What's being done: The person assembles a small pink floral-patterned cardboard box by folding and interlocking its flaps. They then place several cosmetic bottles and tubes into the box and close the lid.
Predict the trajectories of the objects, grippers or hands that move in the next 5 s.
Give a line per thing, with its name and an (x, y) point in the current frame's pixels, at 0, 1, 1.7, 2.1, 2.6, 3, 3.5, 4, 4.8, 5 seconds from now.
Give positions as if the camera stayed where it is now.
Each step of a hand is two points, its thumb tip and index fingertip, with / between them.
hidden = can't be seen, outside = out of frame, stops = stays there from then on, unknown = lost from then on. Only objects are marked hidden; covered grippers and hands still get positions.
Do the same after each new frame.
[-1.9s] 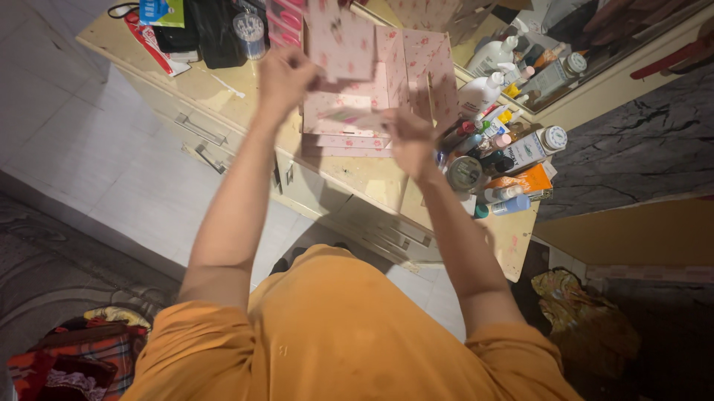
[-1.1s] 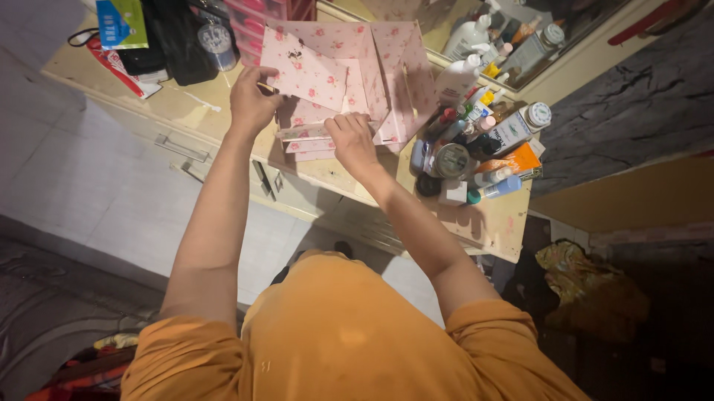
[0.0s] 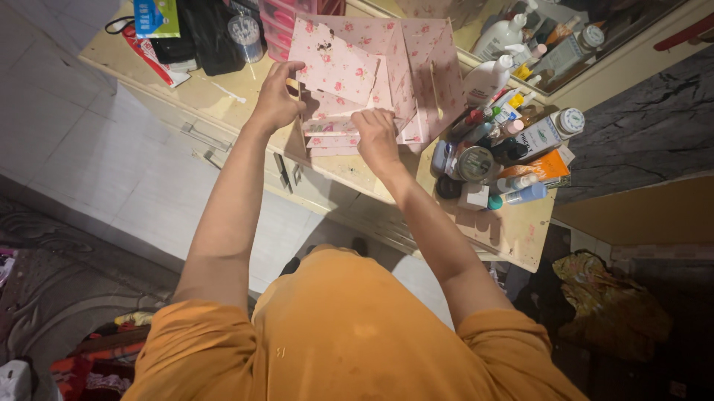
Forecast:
pink floral organizer box: (376, 86) (376, 87) (378, 84) (381, 81) (382, 79) (379, 79) (367, 78) (360, 66) (346, 81) (341, 85)
pink floral rectangular panel with torn spot: (334, 60) (334, 60) (334, 60) (334, 60) (334, 60) (334, 60) (321, 63) (328, 28) (464, 20) (452, 58)
narrow pink floral panel with lettering: (348, 126) (349, 128) (349, 124) (359, 122) (357, 121) (355, 121) (346, 121) (346, 121) (330, 124) (321, 124)
left hand: (305, 106)/(303, 66) (316, 120)/(302, 69) (309, 125)/(306, 69) (311, 124)/(306, 66) (322, 115)/(309, 62) (302, 100)/(306, 67) (293, 60)/(303, 44) (308, 21)/outside (268, 67)/(270, 58) (267, 66)/(267, 50)
right hand: (366, 132)/(354, 122) (364, 129)/(353, 121) (363, 132)/(350, 120) (409, 127)/(422, 111) (404, 124)/(407, 121) (409, 127)/(407, 119) (381, 78)/(379, 52) (347, 54)/(348, 37) (483, 38)/(488, 27) (471, 78)/(476, 65)

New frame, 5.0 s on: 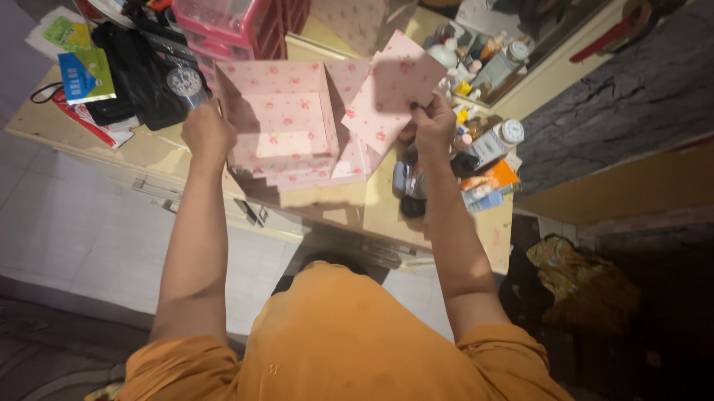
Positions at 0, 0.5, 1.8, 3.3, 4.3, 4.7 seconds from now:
pink floral organizer box: (297, 123) (315, 117) stops
pink floral rectangular panel with torn spot: (394, 91) (400, 89) (401, 125) (392, 115) (381, 87) (378, 112)
narrow pink floral panel with lettering: (283, 164) (317, 160) stops
left hand: (221, 119)/(218, 104) (357, 112)/(352, 91) (394, 123)/(395, 114) (357, 103)/(360, 94) (343, 80)/(341, 67) (349, 136)/(342, 160)
right hand: (414, 106)/(416, 94) (410, 112)/(413, 111) (419, 124)/(414, 114) (422, 115)/(419, 109) (409, 86)/(407, 79) (401, 86)/(397, 85)

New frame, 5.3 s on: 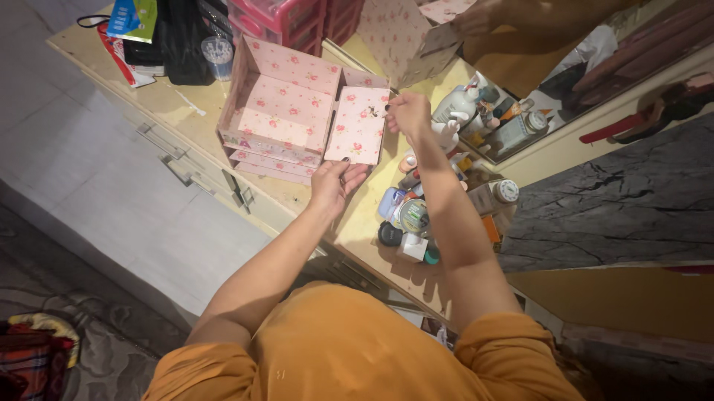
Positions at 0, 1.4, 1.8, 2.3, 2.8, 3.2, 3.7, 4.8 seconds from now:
pink floral rectangular panel with torn spot: (358, 125) (355, 131) (350, 139) (346, 143) (338, 148) (340, 145) (343, 142) (345, 140)
left hand: (345, 162)/(347, 164) (334, 128)/(329, 120) (335, 104)/(333, 72) (330, 119)/(339, 88) (315, 133)/(326, 101) (313, 138)/(333, 102) (317, 140)/(337, 99) (319, 145)/(335, 90)
right hand: (391, 107)/(389, 106) (368, 178)/(358, 174) (361, 182)/(359, 171) (360, 184)/(362, 178) (361, 187)/(361, 186) (359, 183)/(359, 180) (356, 178)/(358, 176) (341, 163)/(355, 154)

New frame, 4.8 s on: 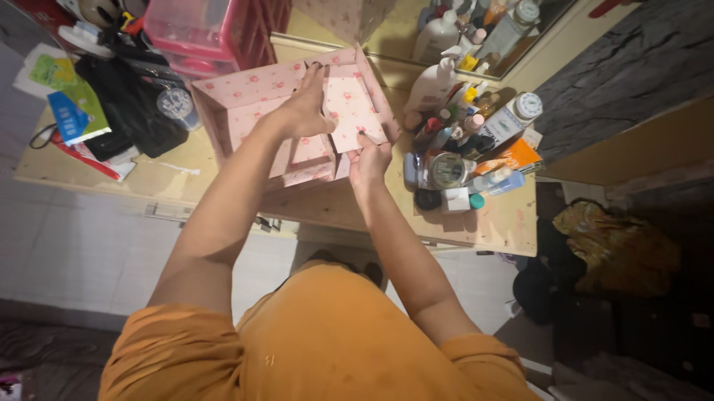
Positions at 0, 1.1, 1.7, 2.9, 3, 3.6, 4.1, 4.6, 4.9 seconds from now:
pink floral organizer box: (296, 119) (296, 119) (296, 119) (281, 113) (283, 117) (284, 116) (295, 107) stops
pink floral rectangular panel with torn spot: (351, 111) (343, 109) (340, 101) (334, 98) (335, 98) (338, 101) (340, 100) (347, 78) (353, 77)
narrow pink floral panel with lettering: (295, 176) (295, 176) (295, 176) (291, 176) (292, 178) (291, 176) (287, 161) stops
left hand: (331, 129)/(321, 66) (330, 120)/(316, 91) (307, 52)/(310, 51) (317, 46)/(322, 43) (320, 39)/(318, 38) (328, 40)/(322, 41) (293, 83)/(292, 79) (339, 127)/(313, 96) (348, 127)/(320, 96)
right hand: (357, 136)/(366, 120) (352, 131)/(364, 121) (352, 126)/(361, 117) (351, 125)/(352, 117) (352, 125)/(354, 116) (356, 125)/(356, 122) (381, 137)/(383, 139) (365, 125)/(353, 88) (376, 120)/(361, 96)

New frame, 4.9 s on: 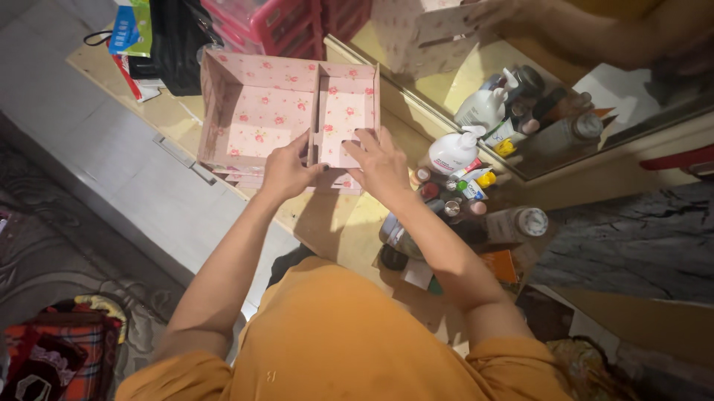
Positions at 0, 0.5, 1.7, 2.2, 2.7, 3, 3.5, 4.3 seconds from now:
pink floral rectangular panel with torn spot: (343, 128) (346, 130) (322, 134) stops
left hand: (326, 169)/(313, 130) (325, 173)/(314, 135) (267, 130)/(275, 116) (188, 48)/(192, 36) (177, 50)/(182, 34) (180, 76)/(180, 58) (184, 158)/(182, 156) (187, 169)/(183, 165)
right hand: (353, 176)/(345, 148) (358, 173)/(348, 150) (376, 98)/(394, 65) outside outside (197, 57)/(188, 55) (168, 149)/(164, 151) (201, 163)/(193, 157)

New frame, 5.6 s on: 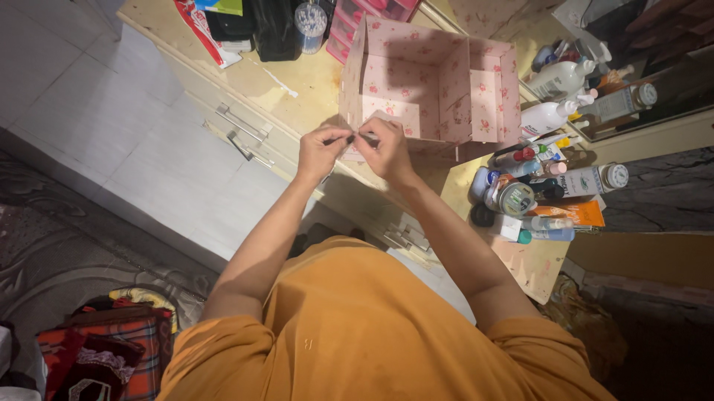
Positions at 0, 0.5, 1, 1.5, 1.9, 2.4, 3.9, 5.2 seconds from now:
pink floral organizer box: (431, 91) (431, 91) (431, 91) (431, 91) (431, 91) (431, 91) (453, 93) (468, 79)
pink floral rectangular panel with torn spot: (484, 106) (484, 106) (484, 106) (484, 106) (484, 106) (484, 106) (502, 130) (514, 116)
narrow pink floral panel with lettering: (413, 148) (413, 148) (413, 148) (413, 148) (413, 148) (413, 148) (412, 123) (422, 95)
left hand: (347, 140)/(350, 133) (348, 143)/(351, 136) (347, 142)/(349, 134) (348, 138)/(352, 134) (349, 142)/(353, 137) (352, 138)/(354, 135) (371, 88)/(378, 58) (465, 142)/(477, 119)
right hand: (357, 139)/(363, 136) (357, 138)/(364, 135) (359, 138)/(366, 134) (360, 136)/(369, 134) (361, 137)/(369, 134) (363, 137)/(370, 135) (514, 159)/(519, 143) (525, 126)/(531, 112)

